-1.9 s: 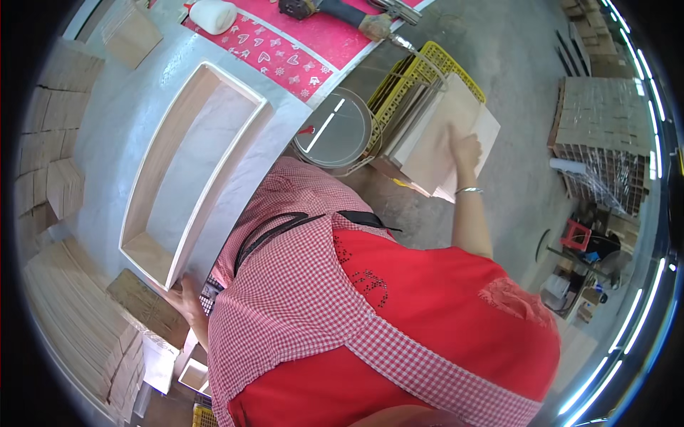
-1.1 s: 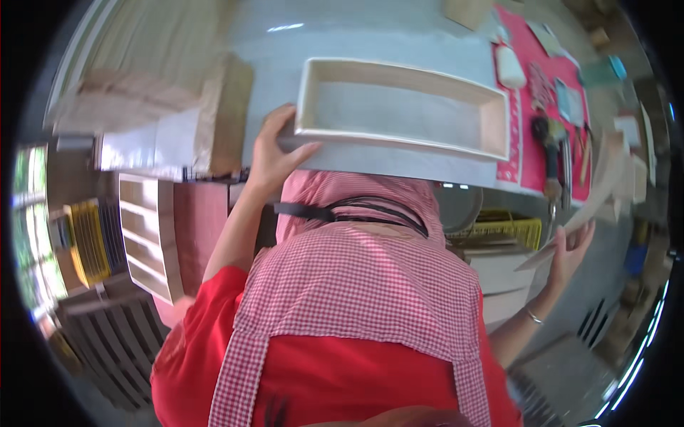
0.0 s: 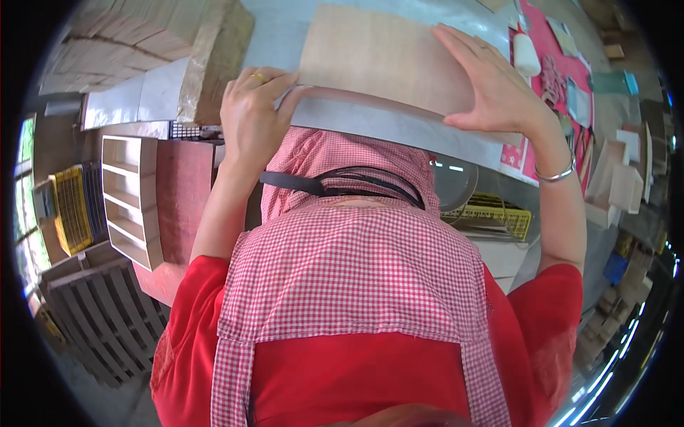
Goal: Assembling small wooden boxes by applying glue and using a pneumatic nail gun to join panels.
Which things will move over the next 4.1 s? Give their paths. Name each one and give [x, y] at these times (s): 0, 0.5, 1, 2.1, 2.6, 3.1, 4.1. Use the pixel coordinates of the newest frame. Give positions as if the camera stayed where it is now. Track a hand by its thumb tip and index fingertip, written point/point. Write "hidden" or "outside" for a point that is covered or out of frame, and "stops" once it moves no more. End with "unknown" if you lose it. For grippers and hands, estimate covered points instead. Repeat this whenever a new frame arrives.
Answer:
rectangular wooden box frame: [401, 105] [405, 112] [420, 113] [437, 114] [437, 111] [446, 115] [398, 105]
thin plywood base panel: [401, 64] [412, 70] [435, 76] [422, 70] [411, 66] [405, 64] [408, 61]
yellow pneumatic nail gun: [566, 133] [566, 133] [566, 133] [555, 132] [573, 168] [565, 164] [539, 154]
left hand: [302, 90]/[293, 75] [293, 89]/[287, 77] [286, 87]/[279, 76] [472, 122]/[485, 66] [473, 124]/[486, 73] [477, 126]/[483, 81] [346, 82]/[355, 29]
right hand: [458, 108]/[441, 30] [446, 100]/[432, 34] [517, 153]/[522, 148] [542, 147]/[561, 141] [556, 178]/[558, 185] unknown

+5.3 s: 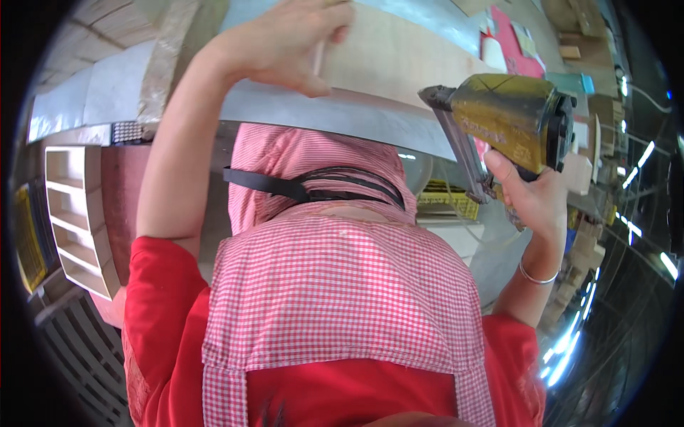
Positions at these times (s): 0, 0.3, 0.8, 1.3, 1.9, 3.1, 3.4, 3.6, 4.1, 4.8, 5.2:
rectangular wooden box frame: [385, 100] [385, 97] [380, 65] [297, 112] [363, 63] [355, 75] [353, 75] [352, 70] [393, 100] [425, 105] [432, 107]
thin plywood base panel: [395, 56] [436, 50] [437, 49] [384, 40] [397, 31] [395, 57] [390, 58] [389, 53] [404, 58] [389, 55] [389, 54]
yellow pneumatic nail gun: [504, 126] [507, 120] [503, 125] [501, 127] [511, 165] [501, 140] [503, 139] [494, 155] [533, 141] stops
left hand: [328, 85]/[340, 30] [372, 87]/[389, 30] [382, 84]/[401, 28] [322, 123]/[295, 39] outside outside outside outside [321, 63]/[276, 51] [414, 93]/[430, 53] [423, 94]/[437, 49]
right hand: [488, 151]/[495, 136] [486, 157]/[490, 134] [473, 159]/[476, 135] [481, 162]/[485, 135] [498, 187]/[506, 170] [491, 160]/[493, 147] [490, 161]/[491, 153] [484, 174]/[489, 155] [514, 157]/[516, 162] [514, 161]/[515, 173] [511, 162]/[514, 168]

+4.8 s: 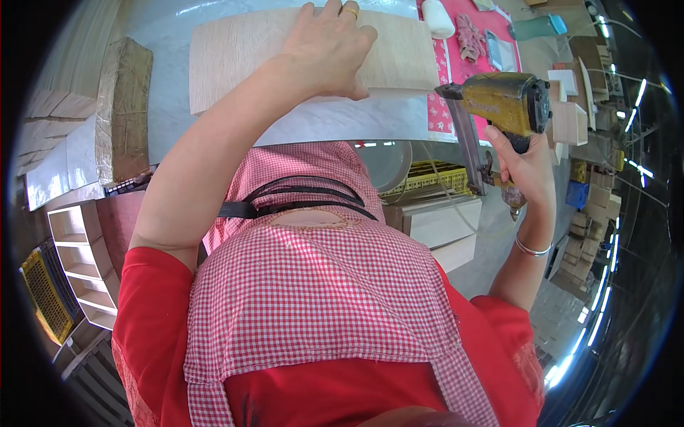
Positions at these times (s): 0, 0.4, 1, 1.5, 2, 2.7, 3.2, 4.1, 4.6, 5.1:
rectangular wooden box frame: [369, 92] [372, 93] [318, 93] [320, 94] [278, 99] [249, 75] [259, 69] [329, 91] [329, 99] [298, 106]
thin plywood base panel: [315, 51] [310, 51] [318, 49] [321, 49] [272, 56] [291, 23] [302, 16] [324, 51] [322, 55] [298, 69]
yellow pneumatic nail gun: [502, 109] [502, 107] [451, 93] [455, 107] [463, 90] [394, 49] [408, 40] outside outside [475, 92]
left hand: [355, 82]/[359, 35] [360, 80]/[359, 28] [299, 85]/[291, 38] [298, 79]/[294, 37] [277, 105]/[232, 17] [283, 93]/[253, 16] [288, 79]/[259, 21] [300, 107]/[258, 48] [280, 112]/[242, 56] [225, 129]/[202, 84]
right hand: [486, 129]/[492, 142] [482, 132]/[489, 138] [430, 131]/[438, 115] [425, 132]/[430, 140] [430, 119]/[437, 121] [364, 119]/[376, 77] [366, 109]/[392, 95] [330, 36]/[357, 25] [356, 30]/[379, 12] [469, 118]/[488, 102]

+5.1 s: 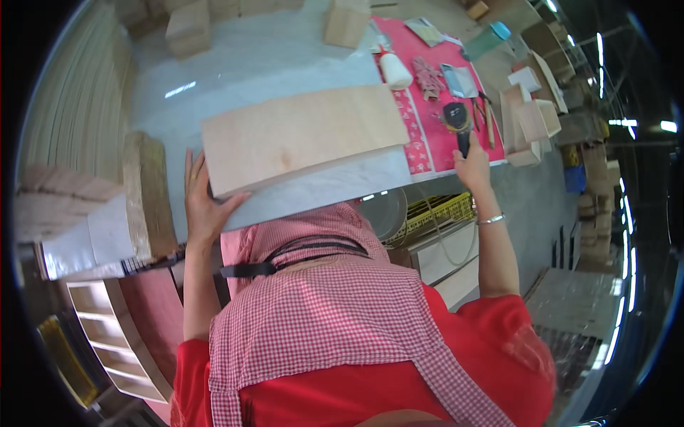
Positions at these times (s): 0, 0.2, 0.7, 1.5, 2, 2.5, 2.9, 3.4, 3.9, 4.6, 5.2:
rectangular wooden box frame: [310, 168] [315, 166] [324, 164] [301, 66] [282, 74] [84, 374] [210, 424] [197, 421] [178, 419] [149, 407] [150, 407]
thin plywood base panel: [305, 133] [306, 133] [300, 129] [290, 76] [276, 78] [54, 267] [206, 415] [194, 413] [176, 411] [148, 398] [149, 397]
yellow pneumatic nail gun: [458, 123] [464, 130] [475, 124] stops
left hand: [244, 196]/[218, 154] [232, 196]/[208, 157] [194, 197]/[186, 182] [196, 96]/[177, 103] [270, 154]/[279, 166] [223, 299]/[151, 312] [235, 408]/[232, 403] [209, 403]/[212, 412] [184, 397]/[186, 396] [150, 385]/[156, 388] [152, 381]/[159, 387]
right hand: [459, 148]/[472, 129] [457, 157]/[471, 139] [404, 135]/[393, 132] [376, 44]/[383, 54] [350, 58]/[363, 60] [188, 205]/[195, 190] [161, 294]/[152, 283] [187, 275]/[182, 268] [206, 273]/[200, 268] [217, 266]/[212, 256] [219, 270]/[213, 261]

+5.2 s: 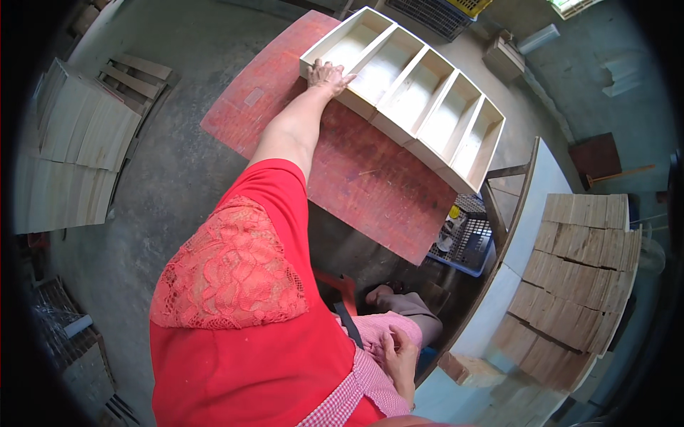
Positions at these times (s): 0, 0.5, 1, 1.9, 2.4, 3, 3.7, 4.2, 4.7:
rectangular wooden box frame: [347, 45] [386, 83] stops
long wooden side slat: hidden hidden hidden [598, 390] [608, 337] [604, 347] [459, 420] [452, 411] [450, 397]
left hand: [354, 78]/[340, 70] [382, 312]/[383, 311] [399, 362]/[400, 364] [560, 398]/[580, 384] [596, 333]/[617, 284] [594, 340]/[620, 304] [461, 395]/[477, 395] [433, 399]/[447, 403] [439, 401]/[442, 398]
right hand: [386, 333]/[391, 326] [382, 361]/[390, 353] outside outside outside outside outside outside outside

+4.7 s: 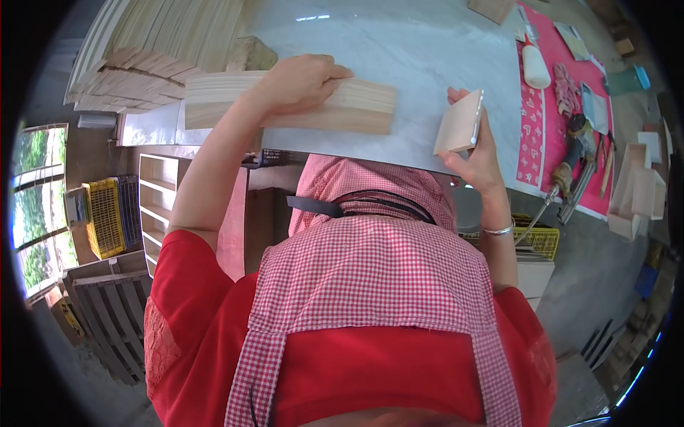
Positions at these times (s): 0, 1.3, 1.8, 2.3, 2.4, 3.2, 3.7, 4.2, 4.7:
short wooden end piece: [461, 124] [400, 110] [396, 107] [395, 107] [395, 107] [394, 109] [393, 108] [403, 109] [408, 108]
long wooden side slat: [294, 102] [317, 94] [322, 91] [322, 90] [321, 90] [324, 90] [327, 89] stops
left hand: [335, 89]/[342, 76] [391, 140]/[406, 68] [393, 135]/[403, 66] [391, 136]/[402, 69] [392, 137]/[402, 68] [387, 137]/[404, 69] stops
right hand: [439, 151]/[465, 93] [390, 129]/[414, 87] [388, 132]/[408, 88] unknown

